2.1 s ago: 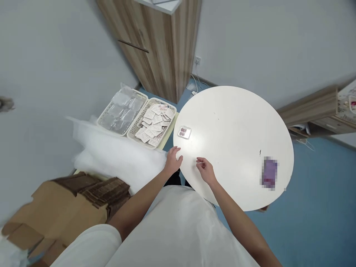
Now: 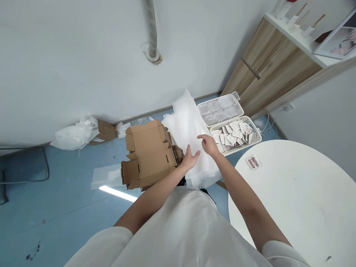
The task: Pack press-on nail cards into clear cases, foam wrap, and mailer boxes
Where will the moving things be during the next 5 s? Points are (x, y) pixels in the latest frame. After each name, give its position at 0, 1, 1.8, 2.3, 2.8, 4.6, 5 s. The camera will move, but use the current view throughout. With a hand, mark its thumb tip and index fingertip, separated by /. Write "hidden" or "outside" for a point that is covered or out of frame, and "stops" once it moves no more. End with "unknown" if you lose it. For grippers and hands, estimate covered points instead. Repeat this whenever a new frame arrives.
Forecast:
clear case of press-on nails: (253, 162) (253, 162) (253, 162) (253, 162) (253, 162) (252, 167) (261, 209)
white foam wrap sheet: (193, 137) (241, 168) (271, 202) (266, 204) (256, 204) stops
left hand: (199, 151)/(189, 145) (239, 174)/(233, 163) (267, 209)/(266, 192) (268, 208)/(273, 196) (252, 225)/(265, 216) (246, 170)/(249, 162) (253, 207)/(260, 202)
right hand: (205, 142)/(197, 138) (283, 206)/(281, 191) (279, 255)/(282, 246) (273, 251)/(283, 248) (263, 243)/(273, 238) (258, 179)/(260, 172) (270, 232)/(272, 222)

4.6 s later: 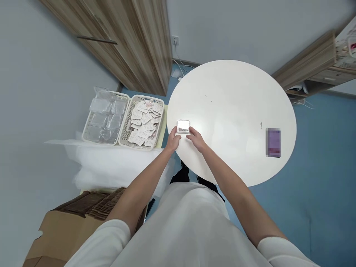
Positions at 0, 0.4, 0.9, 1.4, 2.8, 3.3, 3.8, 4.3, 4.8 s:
clear case of press-on nails: (184, 127) (214, 146) (223, 158) (221, 156) (221, 156) (220, 159) hidden hidden hidden
white foam wrap sheet: (214, 141) (214, 141) (214, 141) (217, 138) (219, 133) (221, 133) (222, 135) (221, 139) (215, 141)
left hand: (179, 137)/(177, 126) (205, 156)/(207, 145) (220, 168)/(221, 158) (217, 175)/(218, 165) (208, 162)/(207, 162) (211, 166)/(218, 165) (220, 172)/(224, 165) (220, 172)/(219, 168) (206, 166)/(203, 165)
right hand: (187, 136)/(187, 127) (223, 160)/(221, 149) (236, 173)/(232, 163) (227, 180)/(226, 174) (236, 168)/(234, 167) (228, 172)/(226, 167) (225, 172)/(227, 167) (230, 173)/(229, 173) (229, 166)/(226, 165)

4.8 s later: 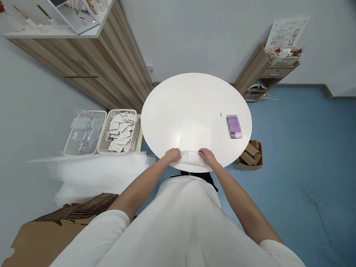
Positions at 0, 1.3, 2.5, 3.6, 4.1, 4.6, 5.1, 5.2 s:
white foam wrap sheet: (192, 139) (191, 139) (190, 144) (188, 141) (189, 146) stops
left hand: (180, 158)/(178, 158) (184, 150)/(183, 151) (187, 161)/(189, 155) (182, 149)/(179, 140) (185, 159)/(188, 150) (183, 154)/(184, 151) (177, 146)/(175, 149) (176, 146)/(174, 144)
right hand: (200, 153)/(198, 154) (198, 151)/(198, 149) (197, 161)/(194, 156) (199, 150)/(199, 140) (196, 160)/(194, 153) (195, 153)/(195, 152) (202, 143)/(201, 142) (203, 144)/(203, 142)

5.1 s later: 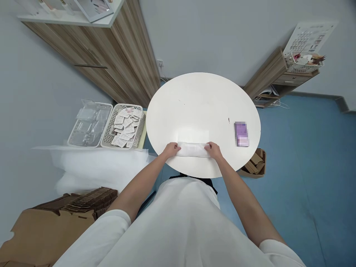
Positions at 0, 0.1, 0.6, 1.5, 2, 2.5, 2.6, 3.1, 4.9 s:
white foam wrap sheet: (193, 147) (193, 147) (194, 146) (200, 142) (199, 142) (195, 144) (193, 144) (199, 144) (200, 148)
left hand: (180, 148)/(177, 150) (180, 147)/(177, 145) (191, 161)/(195, 150) (204, 160)/(204, 147) (202, 162)/(203, 151) (191, 152)/(183, 150) (192, 152)/(186, 151) (201, 159)/(199, 150) (197, 152)/(196, 151)
right hand: (206, 147)/(205, 146) (207, 148)/(208, 146) (205, 154)/(213, 149) (207, 147)/(206, 147) (206, 153)/(204, 143) (203, 155)/(200, 144) (202, 156)/(199, 145) (201, 154)/(198, 145) (203, 151)/(201, 150)

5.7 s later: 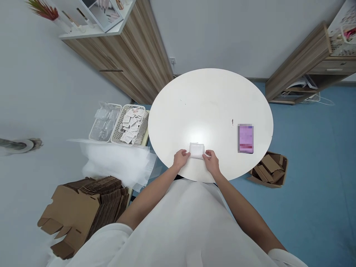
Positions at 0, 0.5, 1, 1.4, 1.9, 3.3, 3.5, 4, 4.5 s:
white foam wrap sheet: (196, 151) (187, 146) (159, 128) stops
flat brown cardboard mailer box: (70, 217) (70, 217) (70, 217) (70, 217) (70, 217) (70, 217) (70, 217) (79, 212) (80, 212)
left hand: (189, 154)/(186, 152) (182, 148)/(182, 145) (153, 133)/(155, 129) (152, 131)/(153, 127) (151, 134)/(146, 128) (122, 190)/(123, 183) (102, 203)/(103, 194) (89, 229)/(88, 225) (89, 222)/(92, 218)
right hand: (205, 156)/(206, 152) (193, 150)/(194, 146) (163, 136)/(166, 129) (160, 134)/(164, 125) (161, 135)/(171, 124) (128, 183)/(130, 176) (110, 194)/(113, 187) (94, 198)/(86, 196) (88, 198)/(88, 195)

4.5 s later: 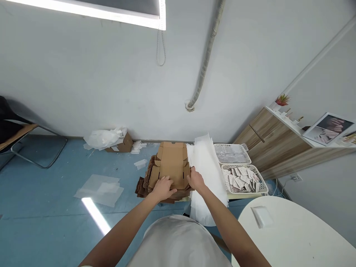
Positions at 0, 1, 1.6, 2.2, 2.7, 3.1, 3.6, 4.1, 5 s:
flat brown cardboard mailer box: (171, 167) (175, 164) (181, 169) (252, 213) outside outside outside outside outside
left hand: (176, 189)/(174, 185) (171, 182)/(173, 184) (164, 185)/(162, 173) (213, 198)/(213, 194) outside outside outside outside outside
right hand: (190, 176)/(190, 173) (190, 185)/(192, 178) (198, 177)/(199, 171) (290, 261)/(282, 248) outside outside outside outside outside

